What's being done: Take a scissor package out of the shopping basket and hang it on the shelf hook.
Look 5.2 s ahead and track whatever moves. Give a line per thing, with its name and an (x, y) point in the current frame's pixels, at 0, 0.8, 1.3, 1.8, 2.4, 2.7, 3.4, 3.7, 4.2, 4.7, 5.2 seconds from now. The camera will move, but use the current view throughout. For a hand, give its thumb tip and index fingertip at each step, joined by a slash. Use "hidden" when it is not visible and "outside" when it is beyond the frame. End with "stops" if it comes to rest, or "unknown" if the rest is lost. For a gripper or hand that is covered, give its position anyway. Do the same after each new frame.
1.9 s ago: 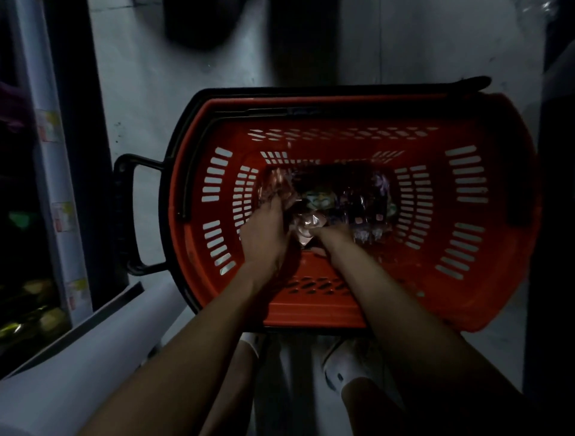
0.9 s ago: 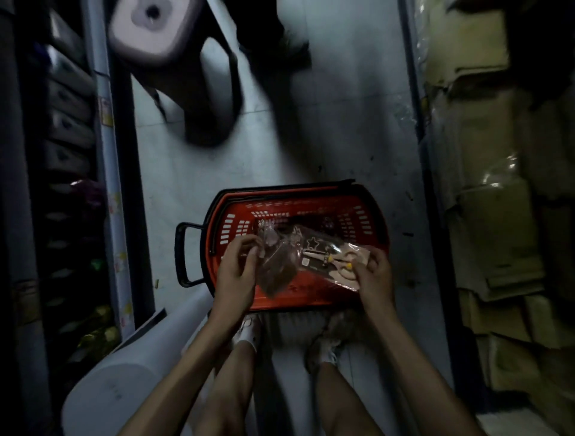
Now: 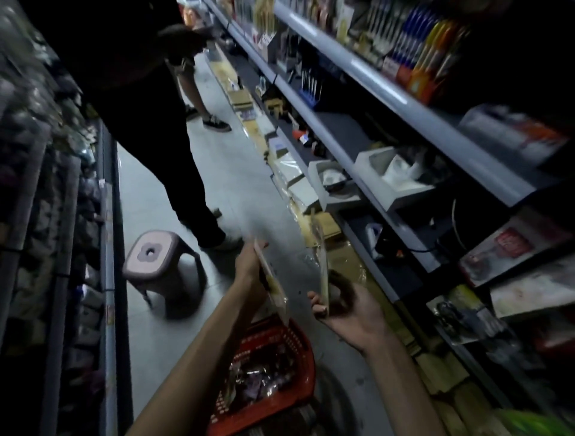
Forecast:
pink scissors package: (271, 280) (354, 195) (437, 180) outside hidden hidden hidden hidden hidden hidden hidden
pink scissors package: (322, 265) (443, 147) outside hidden hidden hidden hidden hidden hidden hidden hidden
left hand: (259, 234)/(274, 248) (345, 133)/(358, 121) (473, 101)/(488, 104) outside unknown
right hand: (325, 276)/(320, 273) (434, 165)/(407, 168) outside unknown

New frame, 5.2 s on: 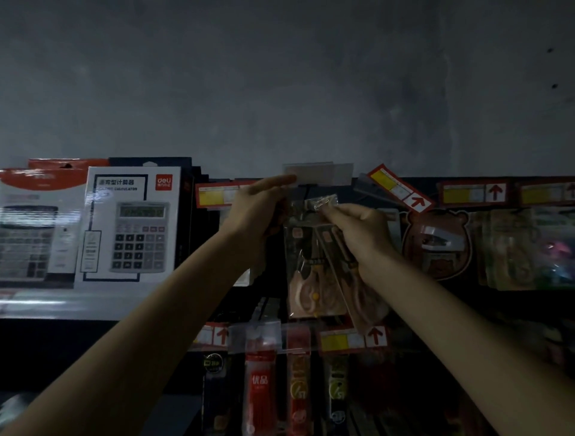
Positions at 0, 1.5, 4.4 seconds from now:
pink scissors package: (313, 261) (306, 259) (304, 249)
pink scissors package: (349, 268) (338, 268) (427, 332)
red and yellow price tag holder: (316, 173) (319, 193) (319, 193)
left hand: (281, 190)/(294, 178) (296, 244)/(289, 216) (291, 242)/(287, 246)
right hand: (325, 205)/(320, 210) (322, 212)/(325, 213) (364, 258)/(367, 277)

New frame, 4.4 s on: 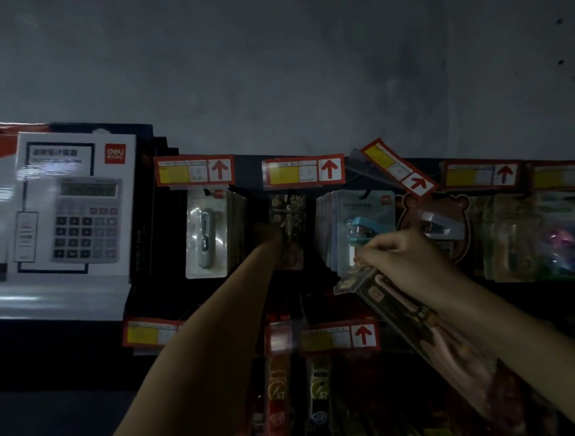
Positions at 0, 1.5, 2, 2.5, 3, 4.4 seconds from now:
pink scissors package: (289, 234) (288, 226) (289, 226) (279, 213) (279, 213) hidden
pink scissors package: (422, 334) (435, 336) (401, 337) (322, 306) (280, 297) (299, 249)
red and yellow price tag holder: (304, 171) (304, 171) (304, 171) (304, 171) (304, 171) (307, 149)
left hand: (275, 226)/(271, 230) (308, 255)/(305, 212) (306, 251)/(299, 247) (279, 235)/(304, 260) (261, 250)/(275, 257) (282, 151)/(289, 155)
right hand: (354, 248)/(357, 269) (372, 250)/(369, 267) (359, 239)/(357, 260) (323, 213)/(323, 230) (293, 230)/(287, 244) (307, 189)/(304, 198)

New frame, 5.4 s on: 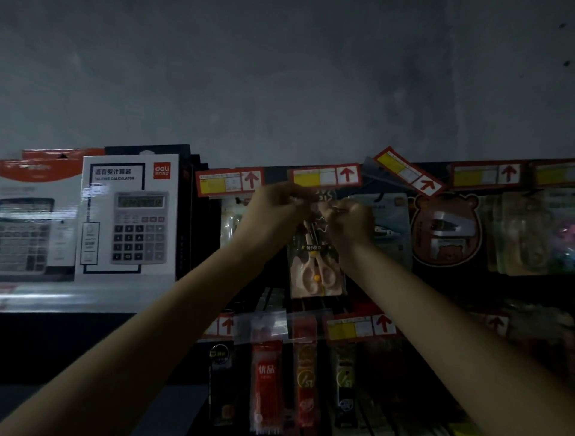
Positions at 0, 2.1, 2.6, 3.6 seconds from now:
pink scissors package: (316, 247) (307, 233) stops
left hand: (307, 203)/(319, 198) (287, 235)/(284, 241) (297, 235)/(292, 245) (320, 262)/(316, 232)
right hand: (322, 201)/(321, 206) (305, 252)/(320, 220) (306, 238)/(311, 240) (363, 301)/(356, 253)

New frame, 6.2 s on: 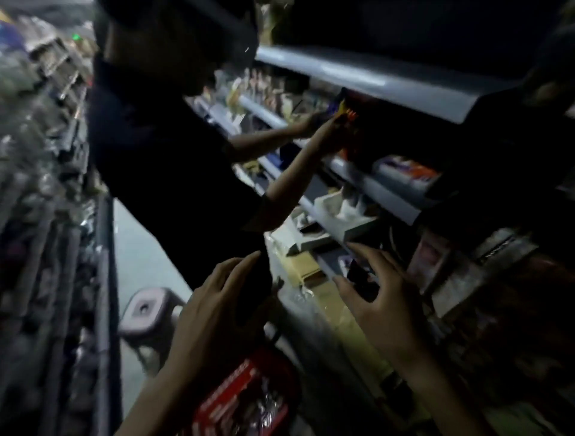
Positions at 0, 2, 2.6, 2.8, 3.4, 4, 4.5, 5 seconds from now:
purple scissors package: hidden hidden hidden hidden hidden (207, 422) (205, 423) (185, 412)
red shopping basket: (247, 400) (208, 422) outside outside (189, 435) stops
left hand: (273, 300)/(259, 250) outside outside outside outside outside outside outside
right hand: (336, 277)/(345, 246) (268, 392)/(269, 386) (247, 429)/(251, 405) outside/(237, 416) outside outside/(196, 423) (199, 428)/(201, 423) (195, 405)/(194, 401)

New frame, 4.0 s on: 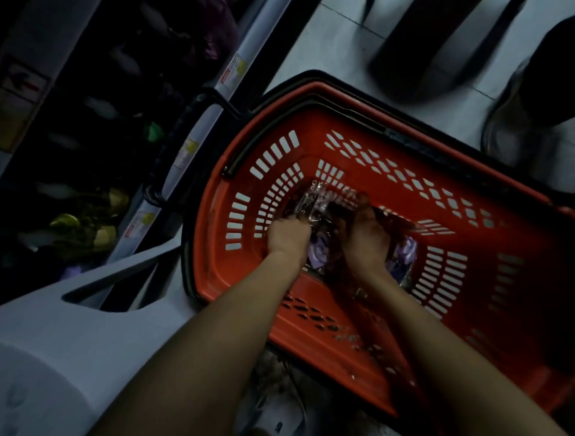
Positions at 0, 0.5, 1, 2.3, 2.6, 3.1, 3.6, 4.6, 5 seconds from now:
green scissors package: (307, 205) (311, 208) (318, 232) hidden hidden hidden hidden hidden hidden
purple scissors package: (377, 225) (381, 230) (533, 264) hidden hidden hidden hidden hidden hidden
left hand: (294, 229)/(296, 221) (297, 233)/(300, 214) (305, 261)/(294, 265) unknown
right hand: (343, 222)/(363, 203) (369, 224)/(375, 220) outside unknown

